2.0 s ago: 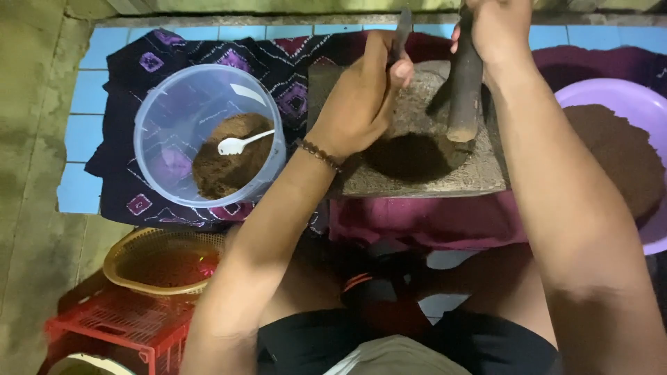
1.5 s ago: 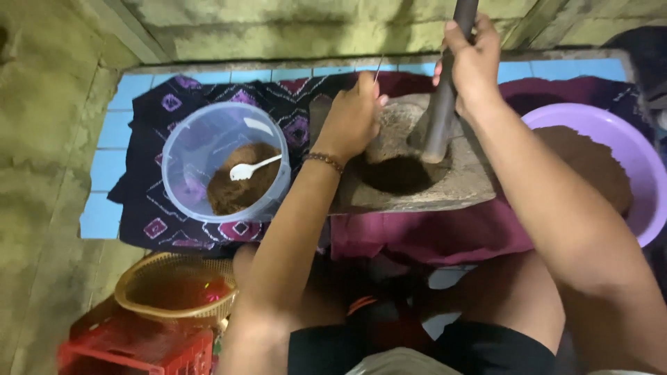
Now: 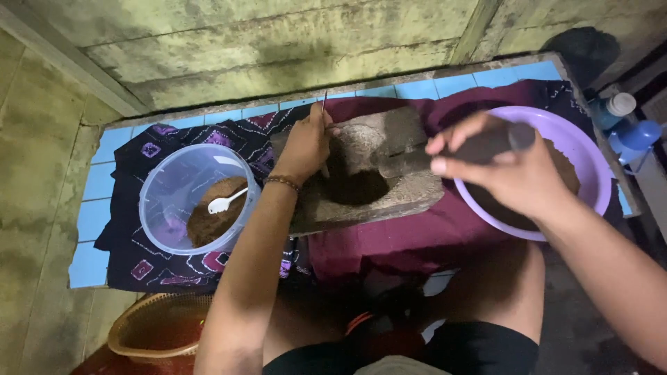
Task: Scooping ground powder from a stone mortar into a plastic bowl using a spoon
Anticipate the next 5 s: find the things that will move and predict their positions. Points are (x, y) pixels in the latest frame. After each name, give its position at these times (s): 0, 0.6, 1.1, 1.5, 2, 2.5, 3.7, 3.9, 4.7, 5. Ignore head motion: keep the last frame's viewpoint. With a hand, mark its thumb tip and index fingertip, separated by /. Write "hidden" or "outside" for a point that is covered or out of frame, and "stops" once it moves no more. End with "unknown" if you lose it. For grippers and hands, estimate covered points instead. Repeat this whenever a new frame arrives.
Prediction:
dark pestle: (453, 151) (507, 221) (480, 245) (462, 243) (473, 214) (456, 170) (448, 153) (416, 107) stops
metal spoon: (323, 130) (330, 149) (340, 139) stops
maroon cloth: (432, 214) (432, 214) (432, 214) (432, 214) (432, 214) (432, 214) (432, 214) (432, 214) (435, 139) (436, 139)
left hand: (327, 130)/(324, 118) (340, 141)/(323, 108) (443, 165)/(402, 199) (434, 168)/(409, 182) (465, 140)/(429, 153) (444, 106)/(430, 115) (438, 115)/(422, 116) (378, 78)/(374, 75) (321, 119)/(328, 100) (305, 111)/(304, 117)
right hand: (439, 169)/(451, 157) (491, 251)/(486, 251) (475, 301)/(463, 290) (430, 287)/(439, 275) (452, 274)/(451, 243) (441, 218)/(455, 198) (422, 213)/(435, 194) (438, 235)/(441, 205) (430, 109)/(422, 100) (435, 94)/(425, 99)

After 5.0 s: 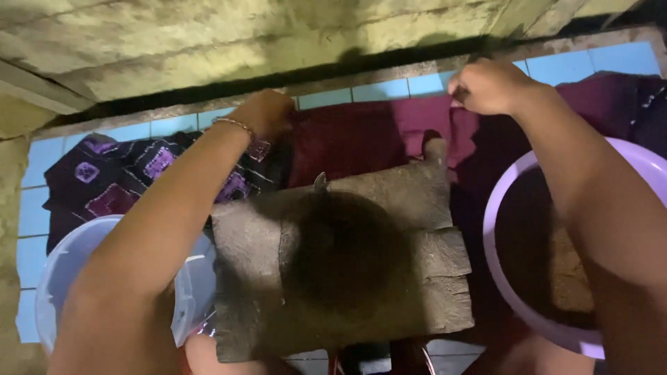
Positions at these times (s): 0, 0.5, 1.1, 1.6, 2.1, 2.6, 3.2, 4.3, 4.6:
rectangular stone mortar: (339, 260) (339, 260) (339, 260) (339, 260) (339, 260) (339, 260) (339, 260) (342, 264) (336, 278)
maroon cloth: (464, 177) (458, 173) (466, 178) (463, 181) (454, 184) (458, 187) (420, 155) stops
left hand: (283, 121)/(283, 128) (262, 108)/(262, 113) (287, 133)/(244, 107) (268, 146)/(221, 99) (262, 137)/(216, 98) (267, 138)/(228, 97) (296, 173)/(300, 169) (292, 220)/(285, 201) (290, 235)/(279, 217)
right hand: (469, 100)/(453, 103) (465, 84)/(455, 85) (591, 111)/(596, 84) (601, 88)/(625, 51) unknown

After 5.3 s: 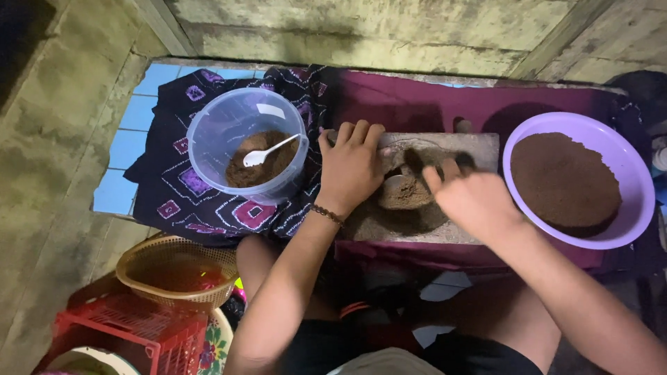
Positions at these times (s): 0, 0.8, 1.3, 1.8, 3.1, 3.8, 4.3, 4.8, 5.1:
metal spoon: (404, 177) (419, 180) (425, 156) (425, 176) (455, 182) (461, 199) (482, 204) (476, 198) (477, 200)
right hand: (446, 181)/(438, 179) (462, 190)/(447, 187) (463, 180)/(443, 168) (474, 198)/(447, 178) (468, 198)/(487, 213) (468, 212)/(478, 211) (501, 212)/(516, 224) (495, 196)/(505, 212) (495, 197)/(510, 212)

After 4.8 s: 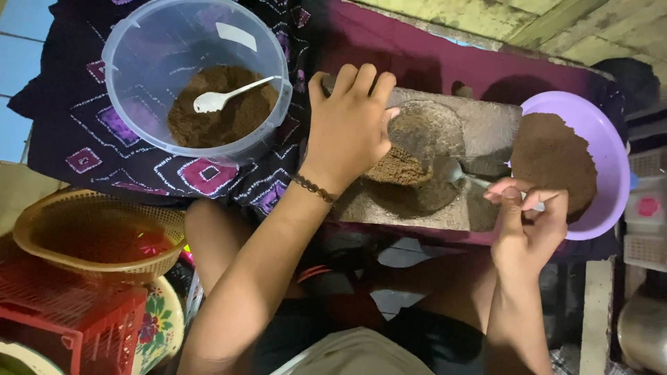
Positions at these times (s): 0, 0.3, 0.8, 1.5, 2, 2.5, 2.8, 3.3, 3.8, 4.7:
metal spoon: (485, 184) (483, 185) (495, 193) (479, 151) (470, 176) (498, 174) (506, 210) (491, 192) (495, 185) (481, 178)
right hand: (514, 187)/(524, 207) (509, 187)/(525, 207) (505, 202)/(541, 203) (495, 137)/(540, 119) (482, 181)/(477, 162) (497, 183)/(494, 165) (496, 185)/(493, 171) (479, 177)/(478, 184) (480, 171)/(479, 178) (465, 169)/(462, 170)

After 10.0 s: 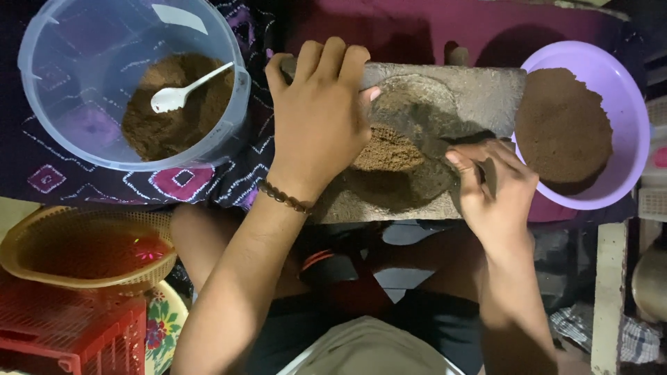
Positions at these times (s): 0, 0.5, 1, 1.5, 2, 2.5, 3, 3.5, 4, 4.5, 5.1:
metal spoon: (473, 156) (475, 156) (477, 153) (488, 152) (481, 154) (469, 150) (470, 151) (494, 159) (485, 158) (482, 159) (473, 141)
right hand: (457, 151)/(457, 160) (456, 149)/(457, 153) (458, 149)/(462, 154) (485, 146)/(471, 148) (472, 151)/(475, 158) (461, 147)/(461, 156) (458, 145)/(455, 156) (480, 153)/(478, 170) (483, 154)/(481, 155) (472, 155)/(468, 163) (460, 141)/(454, 159)

